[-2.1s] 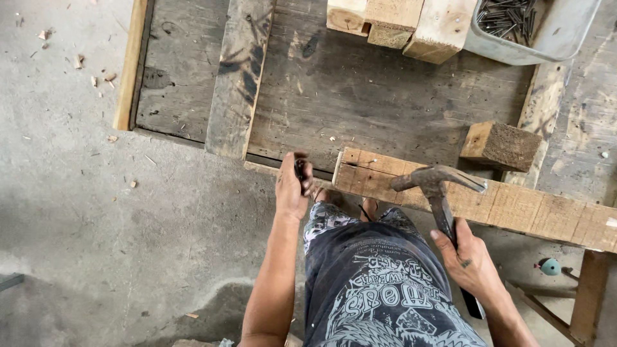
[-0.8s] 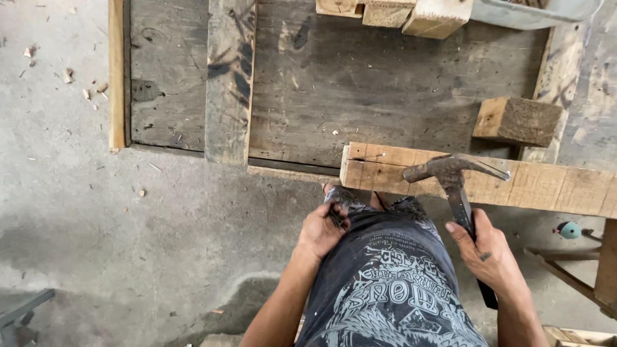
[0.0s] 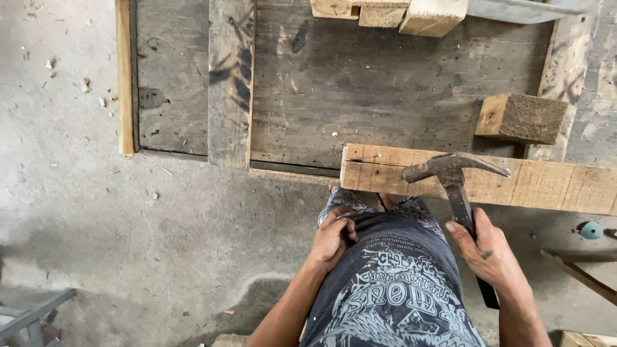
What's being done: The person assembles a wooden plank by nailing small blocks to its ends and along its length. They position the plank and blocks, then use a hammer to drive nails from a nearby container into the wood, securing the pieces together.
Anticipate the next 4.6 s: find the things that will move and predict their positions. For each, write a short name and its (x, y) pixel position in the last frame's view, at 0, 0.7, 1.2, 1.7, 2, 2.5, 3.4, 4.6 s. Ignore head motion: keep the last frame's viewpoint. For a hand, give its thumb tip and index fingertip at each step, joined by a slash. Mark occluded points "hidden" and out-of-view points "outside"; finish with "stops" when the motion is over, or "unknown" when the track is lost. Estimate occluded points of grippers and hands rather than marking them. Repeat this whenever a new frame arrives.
claw hammer: (459, 203) (459, 197) (469, 200) (451, 195) (562, 281) (581, 306) (567, 202) (612, 286)
left hand: (346, 219)/(351, 209) (363, 194)/(365, 133) (367, 193)/(366, 142) (371, 193)/(370, 141) (370, 195)/(371, 144) (370, 194)/(372, 141) (371, 190)/(373, 136) (376, 188)/(378, 134)
right hand: (451, 224)/(464, 227) (453, 221)/(465, 219) (462, 227)/(477, 225) (445, 222)/(463, 225) (480, 243)/(494, 244) (540, 287)/(556, 267) (534, 268)/(510, 237) (587, 282)/(530, 260)

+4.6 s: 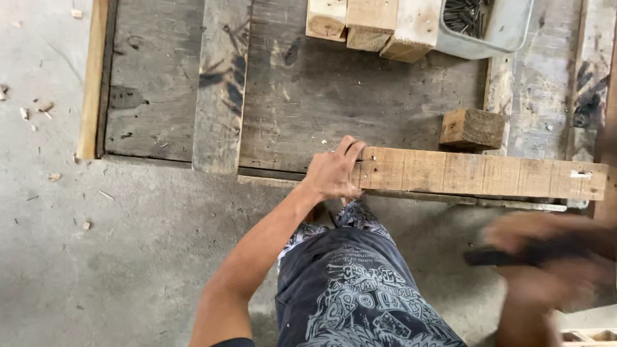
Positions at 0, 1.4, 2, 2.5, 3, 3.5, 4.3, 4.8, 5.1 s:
claw hammer: (569, 248) (410, 191) (519, 238) (527, 272) (527, 252) (529, 210) (533, 211) (517, 221) (514, 218)
long wooden plank: (469, 174) (469, 174) (469, 174) (469, 174) (470, 183) (477, 186) (467, 187) stops
small wooden block: (472, 129) (472, 129) (472, 129) (450, 148) (458, 160) hidden hidden hidden hidden
left hand: (361, 193)/(362, 142) (357, 194)/(360, 142) (438, 120)/(430, 104) (436, 145)/(425, 136) (442, 167)/(424, 158) (447, 170)/(422, 166) (445, 173)/(432, 170) (420, 170)/(400, 162) (426, 169)/(409, 159)
right hand: (551, 247)/(505, 238) (421, 207)/(415, 221) (514, 254)/(494, 255) (527, 283)/(509, 285) (527, 263)/(510, 266) (531, 218)/(511, 224) (535, 219)/(514, 226) (516, 232)/(508, 217) (508, 233)/(502, 223)

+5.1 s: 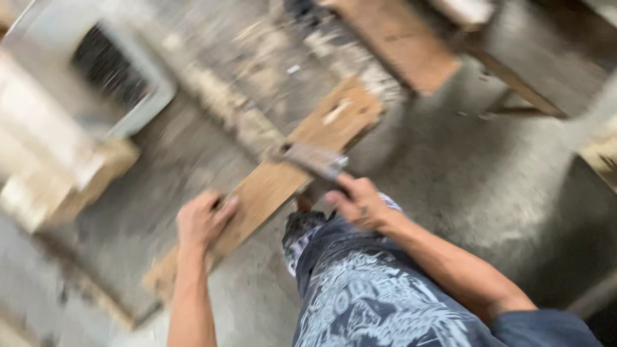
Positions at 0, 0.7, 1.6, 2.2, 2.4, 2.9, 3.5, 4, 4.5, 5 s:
claw hammer: (328, 172) (361, 156) (359, 158) (270, 105) (273, 119) (268, 113) (283, 114) (368, 142) (372, 158) (367, 161)
long wooden plank: (265, 190) (273, 173) (273, 174) (263, 183) (261, 184) (259, 186) (251, 194) stops
handful of nails: hidden hidden hidden hidden hidden hidden (247, 240) (292, 241) (328, 242) (322, 237)
left hand: (235, 201)/(223, 202) (268, 176)/(249, 167) (280, 167)/(269, 161) (285, 177)/(253, 162) (284, 174)/(253, 159) (283, 174)/(252, 160) (253, 222)/(255, 216) (321, 239)/(319, 227) (322, 232)/(322, 224) (315, 226)/(318, 221)
right hand: (329, 195)/(325, 184) (366, 171)/(372, 176) (365, 173)/(376, 175) (286, 113)/(295, 107) (278, 123)/(292, 116) (276, 122)/(292, 114) (296, 129)/(300, 115) (369, 162)/(366, 142) (376, 177)/(369, 161) (372, 180)/(364, 165)

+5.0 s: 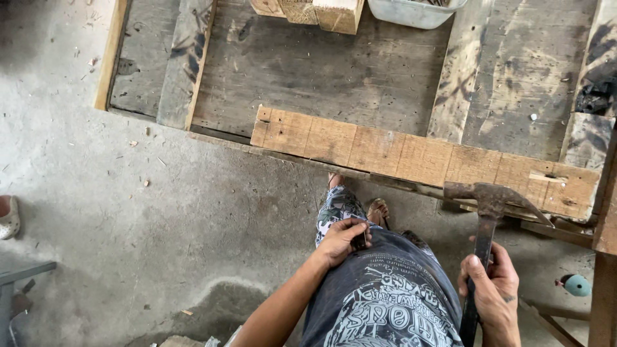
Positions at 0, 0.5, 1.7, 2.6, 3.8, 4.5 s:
claw hammer: (484, 241) (486, 246) (491, 245) (468, 213) (462, 209) (468, 207)
handful of nails: (359, 239) (351, 240) (390, 159) (392, 167) hidden hidden
single nail: hidden hidden (404, 155) (408, 165) stops
left hand: (365, 226)/(369, 226) (363, 251)/(364, 246) (407, 163)/(408, 154) (409, 173)/(414, 167) (403, 130)/(388, 136) (404, 127)/(389, 134)
right hand: (470, 256)/(474, 240) (472, 259)/(476, 242) (476, 261)/(483, 246) (462, 237)/(478, 216) (455, 232)/(478, 205) (458, 229)/(477, 202)

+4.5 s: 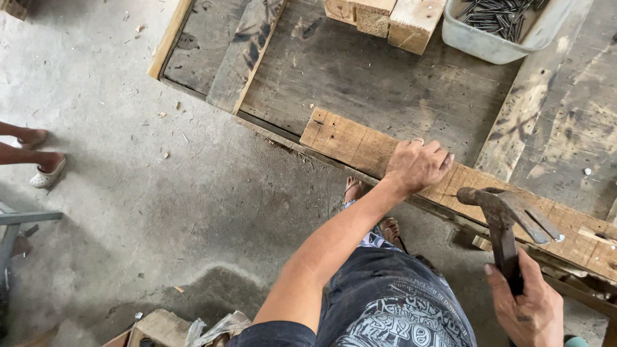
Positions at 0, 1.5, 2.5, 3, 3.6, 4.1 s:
claw hammer: (504, 251) (518, 250) (517, 269) (505, 265) outside outside
left hand: (452, 157)/(433, 160) (456, 161)/(440, 165) (434, 159)/(417, 164) (435, 160)/(418, 164) (446, 161)/(431, 163) (452, 158)/(420, 156)
right hand: (490, 271)/(514, 247) (510, 280)/(527, 268) (494, 280)/(512, 276) (488, 285)/(510, 273) outside (594, 227)/outside

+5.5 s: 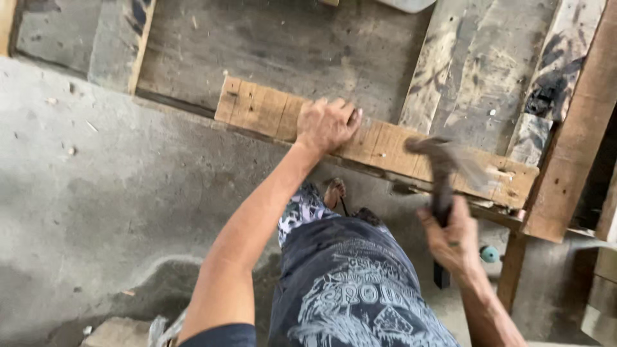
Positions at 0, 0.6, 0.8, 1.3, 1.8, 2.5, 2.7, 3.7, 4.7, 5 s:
claw hammer: (442, 193) (581, 265) (456, 199) (428, 188) (438, 32) (345, 80) (357, 52) (345, 74) outside (335, 74)
left hand: (359, 111)/(347, 113) (363, 109)/(347, 114) (364, 113)/(348, 117) (371, 107)/(354, 114) (385, 107)/(376, 113) (383, 107)/(375, 113) (382, 107)/(377, 112) (378, 99)/(372, 108) stops
right hand: (429, 219)/(442, 214) (543, 263)/(517, 247) (418, 211)/(433, 196) (414, 206)/(430, 202) (439, 35)/(430, 36) (345, 80)/(347, 85) (360, 51)/(359, 53) (344, 79)/(343, 80) (359, 6)/(361, 25) (337, 81)/(331, 78)

